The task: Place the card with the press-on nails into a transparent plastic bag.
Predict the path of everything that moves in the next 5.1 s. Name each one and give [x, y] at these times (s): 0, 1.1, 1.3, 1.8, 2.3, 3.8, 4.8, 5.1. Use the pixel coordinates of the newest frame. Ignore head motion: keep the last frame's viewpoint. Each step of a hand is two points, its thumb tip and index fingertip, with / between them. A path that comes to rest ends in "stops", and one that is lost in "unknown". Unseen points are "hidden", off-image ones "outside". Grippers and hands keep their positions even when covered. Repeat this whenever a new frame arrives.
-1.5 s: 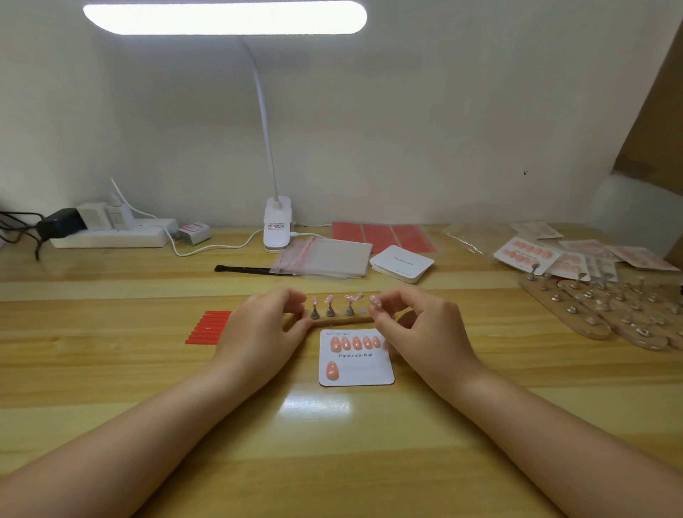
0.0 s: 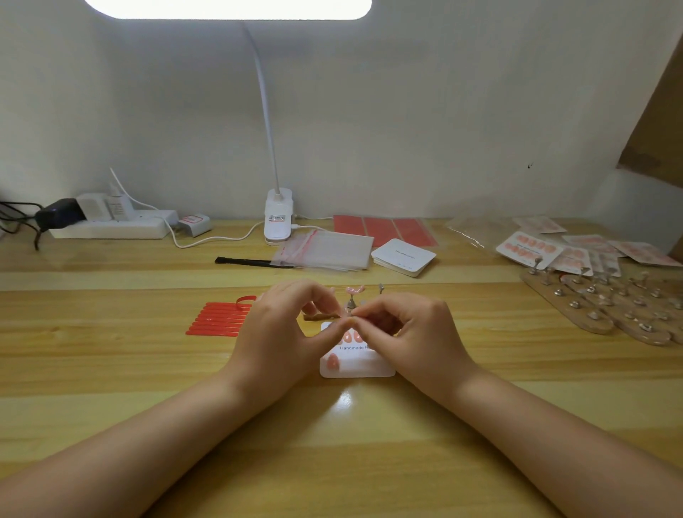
wooden nail holder strip: [339, 313] [339, 313] [339, 313] [339, 313] [364, 313] hidden [364, 315] [364, 315]
small metal nail stand: [351, 314] [352, 312] [354, 307] [377, 288] [383, 299] hidden hidden [383, 294]
small metal nail stand: [351, 302] [351, 302] [351, 302] [351, 302] [369, 303] hidden hidden [369, 304]
pink press-on nail: [351, 290] [351, 290] [351, 290] [351, 290] [370, 291] hidden hidden [370, 292]
left hand: [356, 322]/[337, 315] [350, 324]/[344, 316] [345, 313]/[340, 312] [317, 291]/[313, 296] [329, 309]/[321, 314] [345, 309]/[344, 306] [345, 319]/[347, 300] [339, 312]/[334, 306]
right hand: [354, 320]/[351, 316] [358, 321]/[358, 325] [358, 318]/[359, 323] [371, 294]/[372, 300] [378, 296]/[381, 312] [351, 316]/[348, 307] [368, 295]/[370, 313] [383, 305]/[389, 320]

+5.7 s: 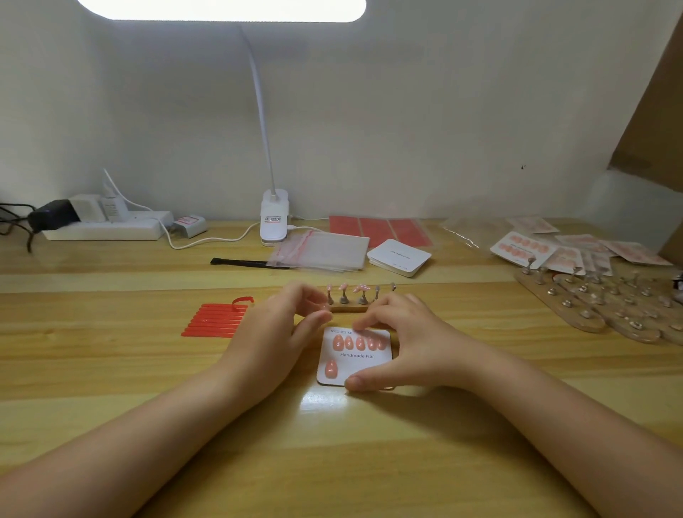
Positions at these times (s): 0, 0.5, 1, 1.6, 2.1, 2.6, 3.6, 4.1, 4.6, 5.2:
white card with pink press-on nails: [354, 357] [357, 355] [357, 344] [352, 300] [360, 308] [355, 307] [354, 305] [355, 306] [357, 300] [360, 303]
left hand: [329, 311]/[329, 301] [330, 309]/[337, 288] [331, 308]/[334, 305] [315, 286]/[324, 280] [318, 286]/[328, 283] [335, 306]/[336, 302] [328, 307]/[332, 288] [334, 312]/[332, 314] [332, 309]/[338, 289] [348, 341]/[334, 272]
right hand: [344, 384]/[343, 320] [348, 384]/[352, 313] [346, 373]/[359, 310] [371, 287]/[400, 249] [365, 308]/[351, 309] [360, 308]/[345, 313] [361, 306]/[342, 305] [359, 305]/[343, 308] [363, 299]/[348, 296] [347, 313]/[342, 294]

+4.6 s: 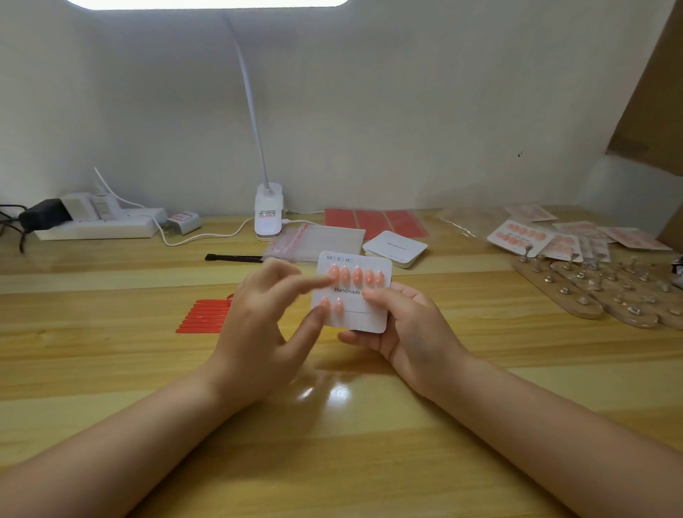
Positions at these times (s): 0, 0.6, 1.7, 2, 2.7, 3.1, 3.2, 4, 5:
white card with pink press-on nails: [351, 293] [355, 295] [351, 301] [359, 336] [362, 339] [367, 343] stops
wooden nail holder strip: [356, 300] [356, 300] [356, 300] [356, 300] [367, 303] stops
small metal nail stand: [373, 286] [373, 286] [373, 286] [373, 286] [388, 283] hidden hidden hidden hidden
small metal nail stand: [358, 289] [358, 289] [358, 289] [358, 289] [374, 292] [377, 294] [378, 295] [379, 289] [339, 310]
pink press-on nail: [339, 307] [345, 309] [345, 319] [354, 349] [356, 350] [359, 357] stops
pink press-on nail: [359, 279] [359, 279] [359, 279] [359, 279] [374, 281] [378, 284] [379, 285] [378, 281] [333, 306]
left hand: [326, 301]/[332, 282] [343, 334]/[327, 264] [351, 345]/[323, 264] [353, 367]/[336, 300] [340, 331]/[323, 267] [346, 342]/[338, 274] [346, 343]/[340, 278] [344, 332]/[349, 277] [343, 314]/[339, 300]
right hand: [358, 291]/[342, 289] [342, 305]/[336, 286] [350, 300]/[343, 288] [386, 270]/[388, 270] [381, 292]/[378, 308] [374, 287]/[379, 301] [374, 290]/[378, 300] [374, 287]/[375, 292] [347, 312]/[342, 311]

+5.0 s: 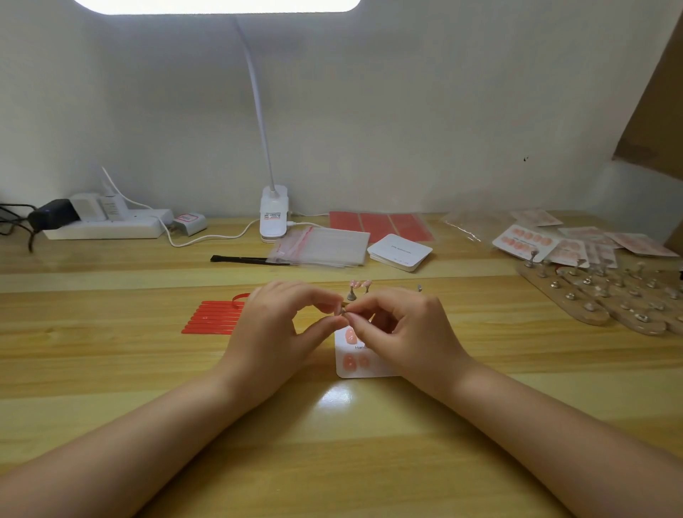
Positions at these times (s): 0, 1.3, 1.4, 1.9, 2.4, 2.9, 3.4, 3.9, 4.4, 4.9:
small metal nail stand: [344, 313] [346, 311] [346, 311] [347, 308] [348, 306] [349, 303] [374, 286] [382, 292] stops
left hand: [349, 317]/[345, 303] [347, 312]/[337, 308] [346, 311]/[337, 308] [346, 315]/[339, 308] [342, 313]/[339, 311] [337, 309]/[336, 305] [330, 298]/[332, 268] [336, 308]/[342, 291] [347, 315]/[339, 304] [332, 295]/[347, 282]
right hand: [352, 315]/[347, 314] [349, 320]/[353, 323] [349, 321]/[352, 324] [351, 319]/[354, 322] [351, 317]/[355, 321] [351, 315]/[356, 320] [371, 289]/[373, 295] [378, 290]/[385, 305] [330, 310]/[330, 325] [344, 300]/[333, 315]

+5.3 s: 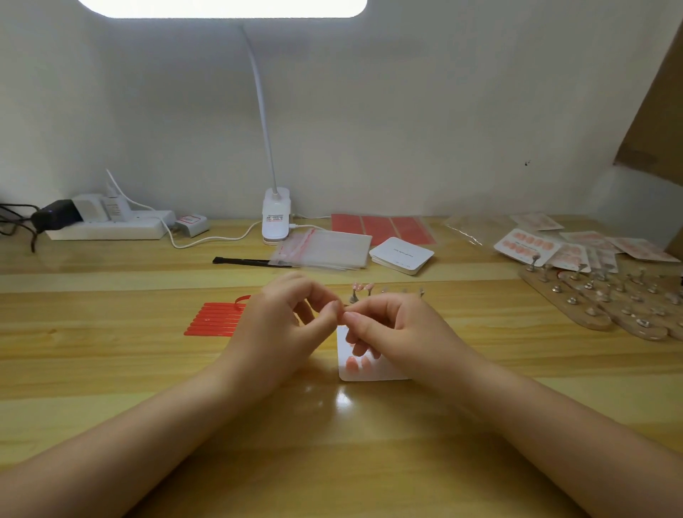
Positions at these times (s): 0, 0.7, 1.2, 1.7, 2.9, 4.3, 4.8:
black tweezers: [251, 263] [251, 263] [261, 268] [271, 229] [336, 293] [294, 307] [238, 338]
pink press-on nail: [344, 310] hidden hidden [376, 287] [374, 283] [364, 299] [356, 307]
left hand: [340, 303]/[342, 309] [247, 266]/[238, 258] [256, 265]/[259, 266] [248, 227]/[261, 238] [328, 298]/[339, 283] [303, 296]/[296, 296] [357, 310]/[358, 300]
right hand: [341, 317]/[334, 327] [393, 300]/[399, 319] [385, 301]/[375, 303] [377, 285]/[369, 299] [373, 282]/[368, 291] [361, 301]/[363, 293] [357, 315]/[355, 308]

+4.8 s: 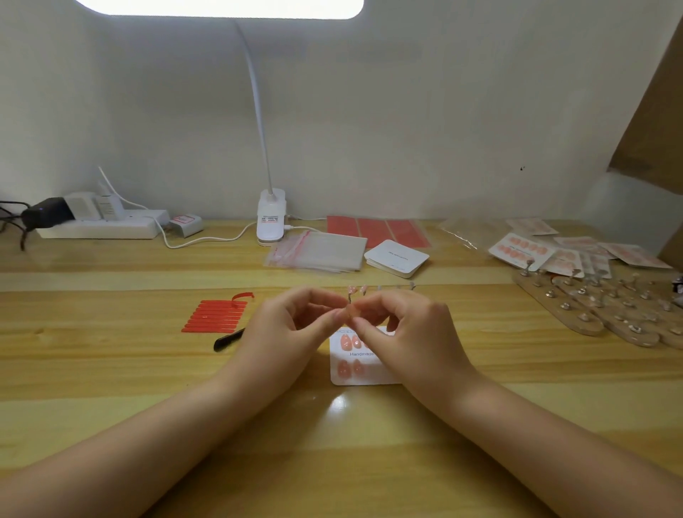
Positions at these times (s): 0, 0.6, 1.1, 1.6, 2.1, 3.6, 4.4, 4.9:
white card with pink press-on nails: [365, 357] [365, 357] [365, 357] [367, 355] [366, 358] [356, 324] [364, 299] [356, 307]
pink press-on nail: [357, 367] [357, 367] [357, 367] [358, 368] [358, 371] [337, 330] [354, 315] [343, 323]
pink press-on nail: [349, 310] [341, 302] [334, 307] [327, 312] [326, 312] hidden hidden [354, 320]
left hand: [350, 314]/[351, 303] [343, 308]/[344, 293] [340, 318]/[340, 300] [333, 318]/[328, 310] [331, 315]/[324, 307] [333, 312]/[333, 303] [340, 319]/[341, 299] [351, 323]/[351, 311]
right hand: [350, 319]/[348, 312] [348, 304]/[337, 307] [358, 291]/[357, 311] [383, 396]/[370, 318] [380, 387]/[377, 325] [361, 313]/[353, 297] [370, 319]/[341, 296] [361, 311]/[337, 296]

